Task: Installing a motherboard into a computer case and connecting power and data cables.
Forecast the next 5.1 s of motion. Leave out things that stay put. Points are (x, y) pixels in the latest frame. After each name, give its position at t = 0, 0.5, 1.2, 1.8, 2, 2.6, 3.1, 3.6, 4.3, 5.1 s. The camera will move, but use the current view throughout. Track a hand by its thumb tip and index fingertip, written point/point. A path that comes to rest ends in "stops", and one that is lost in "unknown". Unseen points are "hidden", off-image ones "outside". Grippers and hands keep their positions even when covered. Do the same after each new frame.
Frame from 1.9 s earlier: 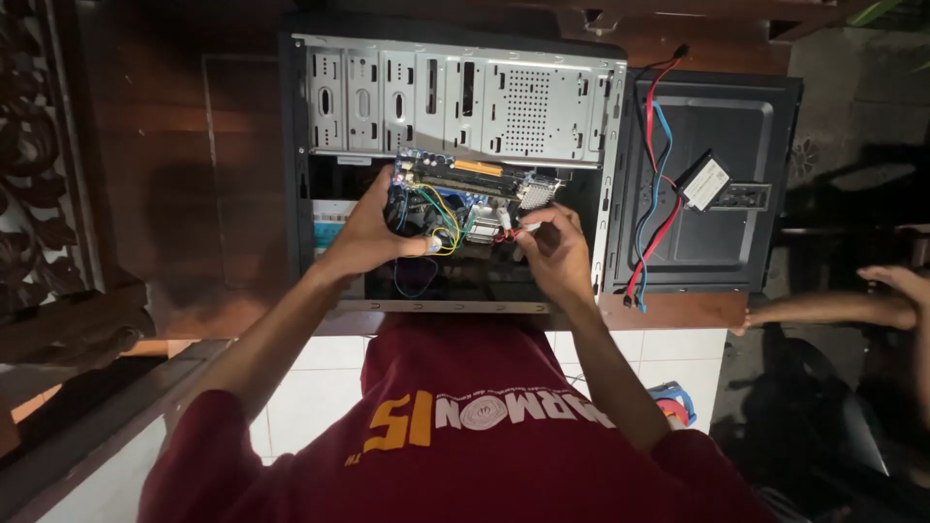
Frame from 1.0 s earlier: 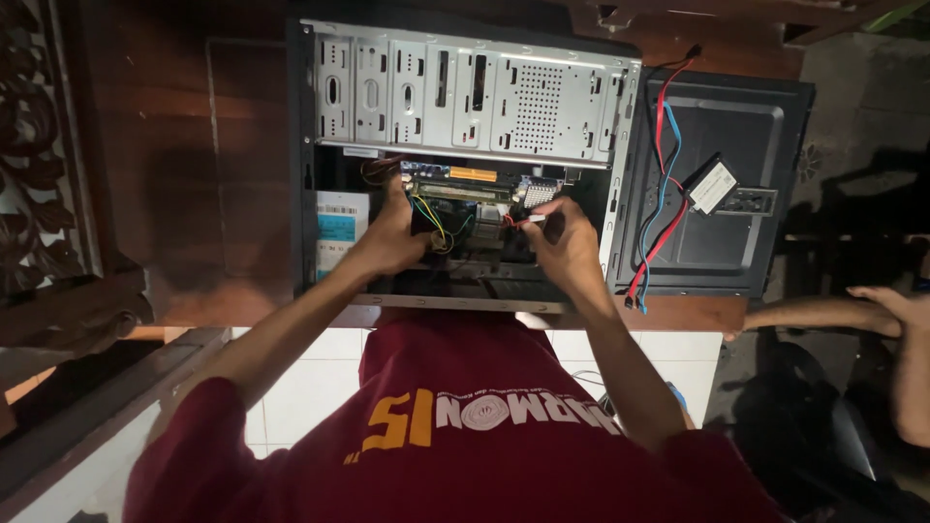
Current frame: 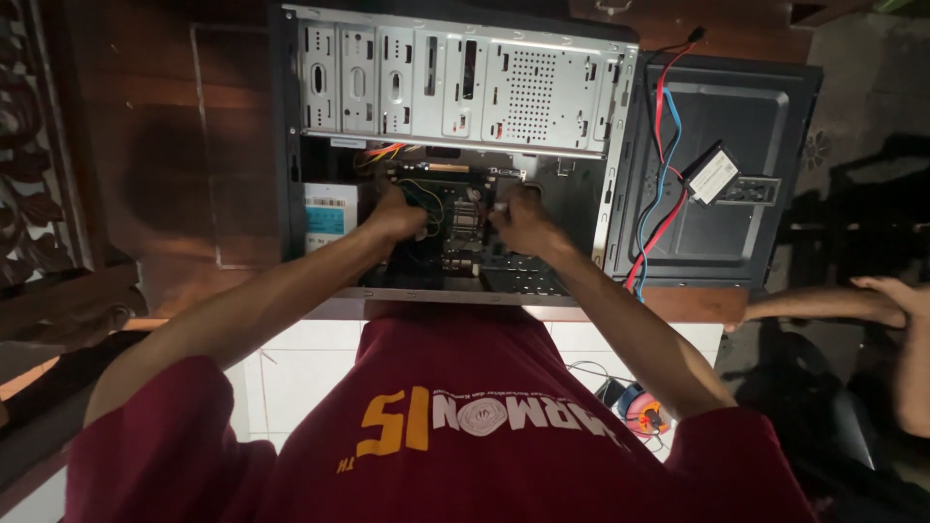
left hand: (439, 238)/(426, 221) (436, 219)/(405, 178) (452, 218)/(402, 181) (477, 218)/(477, 168) (461, 194)/(460, 164) (473, 190)/(466, 153) (473, 193)/(467, 158) (478, 188)/(468, 154) (475, 197)/(470, 162) (455, 172)/(451, 155)
right hand: (494, 214)/(505, 206) (498, 207)/(502, 221) (494, 214)/(507, 202) (510, 218)/(531, 194) (510, 225)/(533, 206) (520, 237)/(529, 227) (509, 234)/(527, 217) stops

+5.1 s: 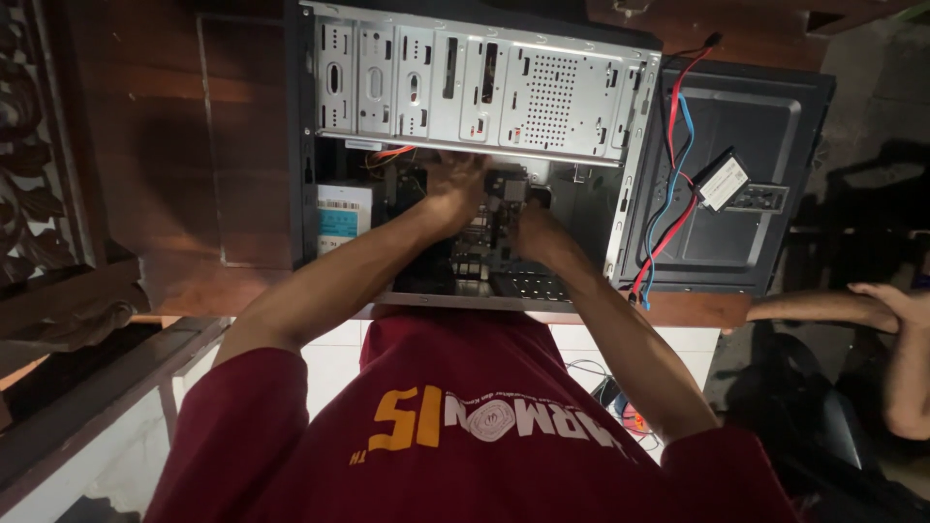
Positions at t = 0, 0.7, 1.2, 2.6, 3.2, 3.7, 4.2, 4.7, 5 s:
left hand: (461, 172)/(458, 155) (457, 157)/(464, 146) (476, 164)/(468, 172) (473, 169)/(479, 170) (461, 169)/(474, 165) (459, 179)/(475, 174) (449, 177)/(463, 170) stops
right hand: (513, 233)/(533, 212) (519, 240)/(529, 216) (482, 238)/(490, 234) (480, 201)/(480, 202) (455, 211)/(474, 172) (526, 236)/(542, 236) (516, 249)/(525, 255) stops

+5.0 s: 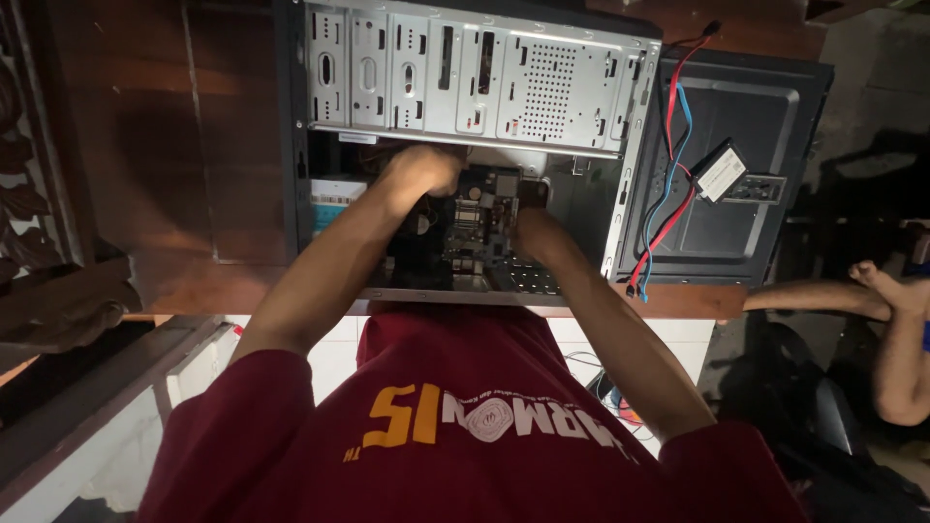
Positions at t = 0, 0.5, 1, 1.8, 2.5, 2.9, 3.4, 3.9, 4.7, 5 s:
black-handled screwdriver: hidden hidden hidden hidden (694, 173) (645, 166) (654, 171) (638, 172) (565, 218) (562, 216)
left hand: (443, 172)/(457, 170) (449, 173)/(443, 172) (444, 190)/(461, 164) (497, 206)/(494, 164) (473, 194)/(483, 176) (466, 191)/(480, 181) (469, 183)/(479, 185) (470, 191)/(486, 180) (483, 185)/(481, 186) (487, 182)/(478, 198)
right hand: (515, 238)/(523, 243) (518, 233)/(532, 246) (692, 262)/(701, 240) (583, 231)/(585, 236) (682, 210)/(673, 186) (638, 204)/(629, 178) (645, 205)/(636, 177) (633, 211)/(623, 187) (557, 245)/(562, 232) (560, 239)/(573, 221)

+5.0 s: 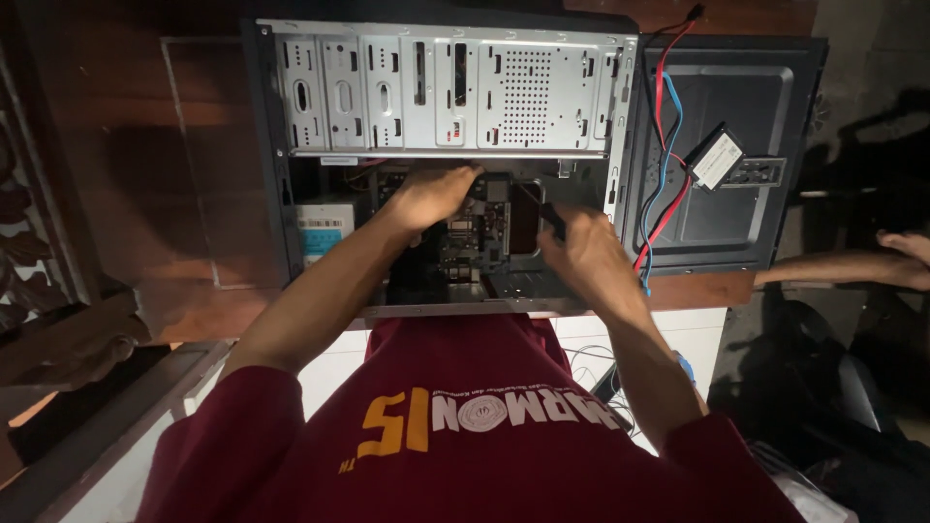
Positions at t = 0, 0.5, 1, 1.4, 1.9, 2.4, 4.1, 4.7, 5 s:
black-handled screwdriver: (548, 211) (550, 194) (552, 198) (813, 232) hidden hidden hidden hidden hidden
left hand: (475, 181)/(468, 197) (466, 204)/(470, 187) (466, 203)/(475, 183) (457, 184)/(475, 166) (459, 203)/(478, 177) (456, 192)/(463, 190) (476, 203)/(486, 192) (469, 200)/(469, 168) (469, 204)/(469, 171)
right hand: (547, 234)/(561, 215) (554, 211)/(540, 199) (533, 212)/(545, 200) (788, 270)/(811, 218) (606, 226)/(599, 221) (601, 228)/(596, 227) (519, 259)/(530, 266) (508, 178)/(511, 150) (509, 178)/(511, 153)

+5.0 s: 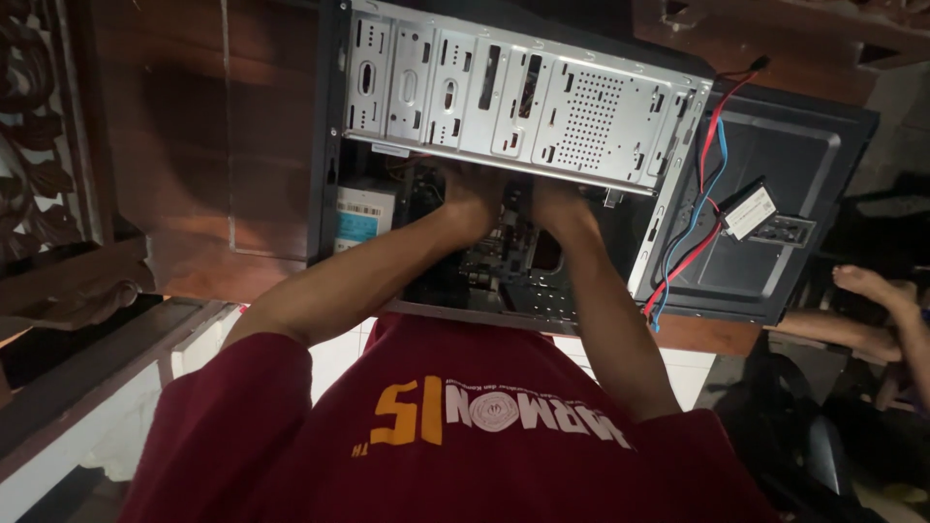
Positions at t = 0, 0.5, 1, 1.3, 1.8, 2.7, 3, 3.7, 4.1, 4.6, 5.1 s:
motherboard with CPU cooler: (469, 235) (473, 237) (468, 236) (471, 237) (476, 232) (484, 233) (480, 234) (484, 230) (482, 232) (487, 236) (495, 240)
bundle of multicolored power cables: (414, 160) (414, 160) (414, 160) (414, 160) (414, 160) (414, 160) (414, 160) (512, 160) (514, 166) (519, 191) (500, 221)
left hand: (497, 207)/(502, 175) (492, 188)/(493, 189) (498, 183)/(491, 177) (503, 179)/(494, 180) (506, 176)/(499, 201) (517, 193)/(511, 180) (500, 189)/(498, 177) (510, 180)/(502, 170) (486, 165)/(483, 160) (498, 202)/(500, 188) (462, 210)/(491, 186)
right hand: (536, 187)/(542, 163) (539, 201)/(545, 183) (540, 206)/(545, 196) (540, 201)/(543, 195) (539, 209)/(547, 189) (531, 231)/(543, 223) (536, 234)/(545, 223) (529, 242)/(550, 233) (528, 250)/(543, 238) (535, 250)/(551, 248) (516, 287)/(524, 188)

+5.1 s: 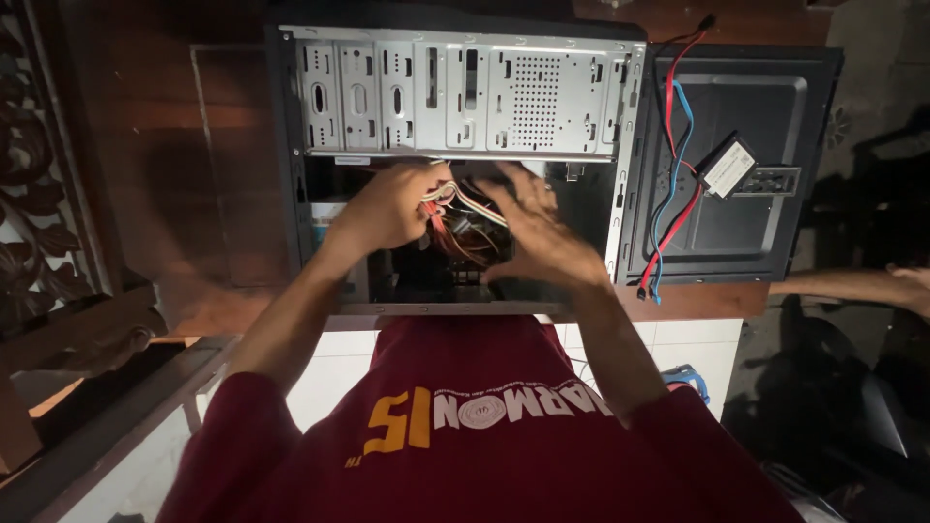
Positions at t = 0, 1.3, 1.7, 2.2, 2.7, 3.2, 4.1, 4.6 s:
bundle of multicolored power cables: (453, 215) (384, 260) (389, 257) (451, 214) (479, 186) (476, 172) (466, 186) (484, 173)
left hand: (422, 211)/(446, 184) (381, 285)/(398, 237) (381, 288)/(396, 233) (428, 254)/(436, 201) (419, 216)/(439, 174) (427, 210)/(430, 200) (439, 203)/(431, 168) (467, 250)/(460, 242)
right hand: (486, 278)/(479, 181) (480, 202)/(510, 180) (490, 194)/(482, 201) (496, 207)/(485, 198) (523, 198)/(512, 188) (524, 180)/(524, 165) (491, 223)/(489, 217) (509, 195)/(507, 188)

